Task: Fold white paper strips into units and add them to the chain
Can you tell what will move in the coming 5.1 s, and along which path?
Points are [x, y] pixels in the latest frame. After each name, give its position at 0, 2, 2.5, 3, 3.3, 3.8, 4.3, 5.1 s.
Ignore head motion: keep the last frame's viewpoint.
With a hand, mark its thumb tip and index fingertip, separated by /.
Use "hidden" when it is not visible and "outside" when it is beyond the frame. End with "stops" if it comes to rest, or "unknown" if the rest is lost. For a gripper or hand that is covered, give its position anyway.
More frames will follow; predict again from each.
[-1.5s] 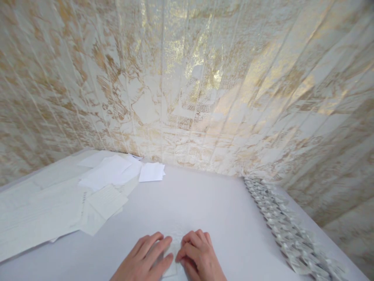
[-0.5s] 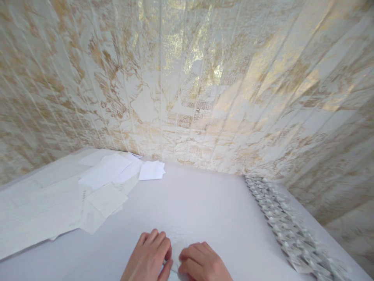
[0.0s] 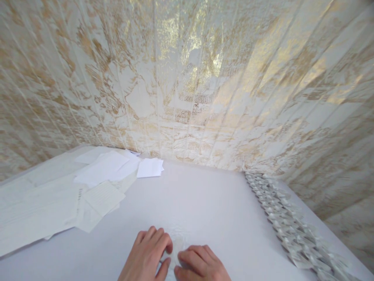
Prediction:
left hand: [159, 258]/[169, 258] [166, 263]/[176, 267] [172, 258]/[177, 258] [169, 255]/[173, 258] [159, 251]/[164, 252] [159, 252]/[167, 245] [157, 255]/[168, 247] [165, 250]/[167, 251]

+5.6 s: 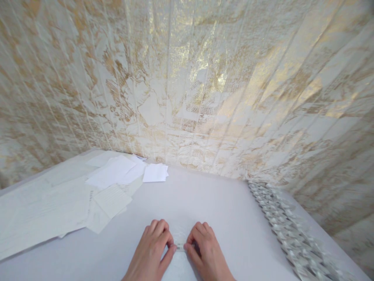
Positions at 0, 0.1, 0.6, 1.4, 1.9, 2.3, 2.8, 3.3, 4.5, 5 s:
right hand: [190, 245]/[189, 249] [190, 244]/[189, 249] [189, 244]/[188, 248] [179, 246]/[176, 252] [209, 258]/[195, 253] [191, 249]/[180, 250] [188, 247]/[181, 249] [190, 252]/[180, 252] [187, 249]/[176, 242] [189, 250]/[184, 234]

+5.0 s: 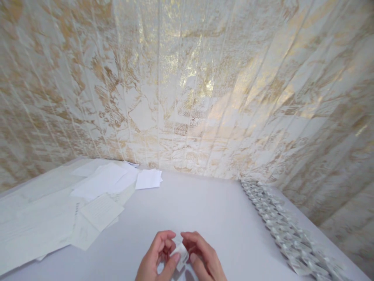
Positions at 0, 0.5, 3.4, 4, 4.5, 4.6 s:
small white folded paper: [180, 255] [184, 262] [183, 255] [183, 250] [183, 258] [183, 258]
right hand: [187, 256]/[181, 240] [190, 253]/[189, 264] [188, 249]/[188, 258] [188, 248]/[190, 258] [202, 262]/[184, 256] [201, 263]/[184, 255]

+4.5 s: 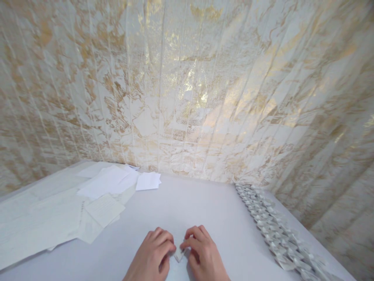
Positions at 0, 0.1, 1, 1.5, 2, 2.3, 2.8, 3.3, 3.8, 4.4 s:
small white folded paper: [179, 253] [178, 253] [177, 252] [177, 255] [177, 255] [178, 252] [180, 245] [178, 252] [180, 252] [177, 249]
left hand: [162, 256]/[175, 258] [165, 259]/[175, 258] [170, 252]/[172, 254] [171, 244]/[171, 252] [168, 247]/[176, 239] [169, 246]/[183, 239] [174, 244]/[174, 246] [170, 256]/[175, 254] [172, 252]/[174, 255] [171, 243]/[172, 248]
right hand: [196, 257]/[179, 251] [195, 258]/[179, 250] [185, 249]/[180, 254] [183, 244]/[182, 250] [185, 246]/[181, 245] [192, 254]/[184, 242] [183, 254]/[181, 247] [191, 256]/[181, 252] [191, 255]/[182, 253] [187, 245]/[184, 248]

